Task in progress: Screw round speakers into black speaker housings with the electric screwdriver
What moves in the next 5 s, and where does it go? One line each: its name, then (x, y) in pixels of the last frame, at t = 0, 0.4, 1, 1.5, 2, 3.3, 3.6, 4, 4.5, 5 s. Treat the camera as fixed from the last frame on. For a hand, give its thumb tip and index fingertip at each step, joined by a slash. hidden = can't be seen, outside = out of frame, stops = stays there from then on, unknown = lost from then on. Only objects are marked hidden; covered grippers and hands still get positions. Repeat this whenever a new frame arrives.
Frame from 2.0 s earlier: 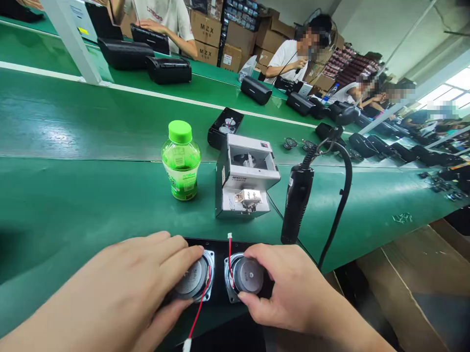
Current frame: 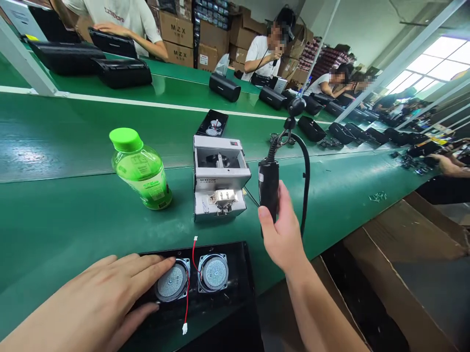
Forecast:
black electric screwdriver: (269, 193) (317, 199) (288, 157) (340, 167) (309, 210) hidden (285, 237) (310, 225) (274, 149) (275, 172)
black speaker housing: (193, 279) (193, 279) (192, 277) (197, 282) (189, 284) (188, 292) (188, 291) (191, 290) (193, 284) (193, 283)
round speaker with red wire: (213, 273) (213, 273) (218, 272) (219, 273) (213, 279) (219, 277) (221, 275) stops
left hand: (146, 286)/(174, 265) (151, 282)/(176, 270) (205, 275)/(211, 261) (203, 284)/(217, 260) (198, 281)/(213, 263) (200, 284)/(216, 266) (203, 283)/(219, 266) (207, 286)/(217, 267) (215, 290)/(218, 266) (218, 289)/(218, 265)
right hand: (258, 208)/(268, 185) (320, 199)/(293, 192) (314, 186)/(245, 165) (372, 167)/(304, 145) (250, 247)/(239, 187) unknown

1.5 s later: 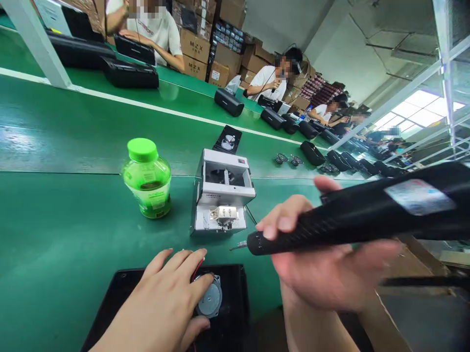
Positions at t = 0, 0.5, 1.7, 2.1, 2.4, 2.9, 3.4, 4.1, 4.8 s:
black electric screwdriver: (360, 213) (329, 254) hidden (299, 276) (330, 270) (304, 192) (308, 220) (303, 221) (310, 208)
black speaker housing: (184, 305) (175, 307) (173, 317) (172, 316) (176, 314) (178, 307) (179, 305) stops
round speaker with red wire: (208, 295) (201, 302) (207, 300) (210, 297) (210, 301) (213, 298) stops
left hand: (190, 308)/(209, 281) (185, 304)/(204, 284) (187, 308)/(207, 287) (191, 307)/(210, 288) (194, 311)/(207, 289) (203, 316)/(208, 288) (205, 316)/(209, 286) (211, 319)/(210, 286) (214, 317)/(209, 286)
right hand: (391, 219)/(320, 181) (262, 284)/(248, 211) unknown

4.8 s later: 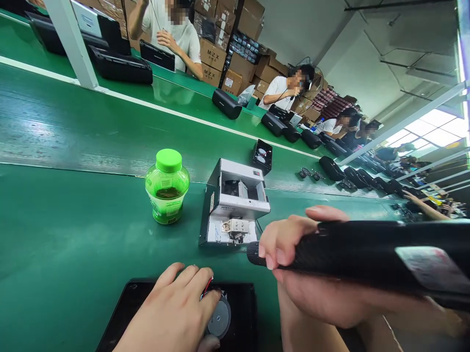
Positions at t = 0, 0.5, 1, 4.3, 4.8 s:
black electric screwdriver: (367, 256) (336, 213) outside (316, 321) (259, 295)
black speaker housing: (185, 318) (182, 319) (177, 335) hidden hidden
left hand: (218, 338)/(214, 301) (198, 334)/(213, 302) (191, 320)/(213, 302) unknown
right hand: (443, 302)/(308, 214) (441, 244)/(291, 187) outside (328, 314)/(316, 277) (276, 283)/(234, 266)

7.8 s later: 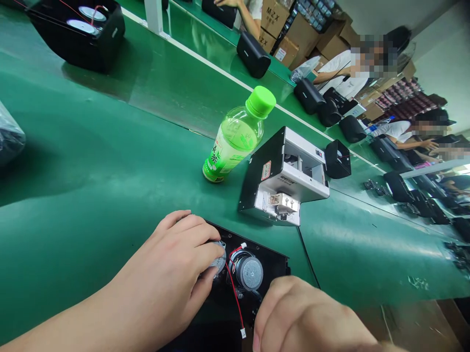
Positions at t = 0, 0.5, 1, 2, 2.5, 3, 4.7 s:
black electric screwdriver: (338, 344) hidden hidden outside (430, 245) (388, 248) outside
left hand: (214, 256)/(226, 265) (210, 259)/(224, 266) (196, 261)/(215, 257) (212, 272)/(223, 253) (205, 260)/(215, 258) (207, 255)/(215, 262) (195, 261)/(216, 259)

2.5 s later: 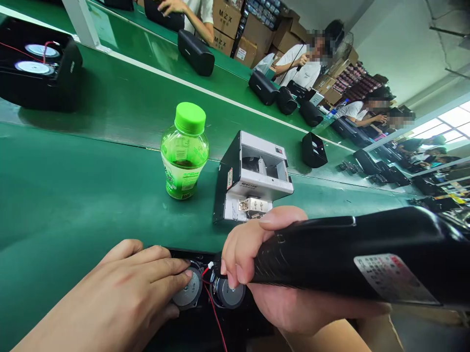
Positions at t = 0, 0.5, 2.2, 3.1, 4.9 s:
black electric screwdriver: (345, 256) (318, 261) outside outside hidden
black speaker housing: (202, 288) (203, 289) (203, 298) (204, 293) (233, 296)
round speaker with red wire: (187, 286) (189, 283) (189, 284) (195, 285) (220, 284)
left hand: (181, 289)/(193, 283) (182, 283)/(193, 288) (172, 291)/(194, 284) (181, 294)/(194, 290) (196, 331)/(197, 240)

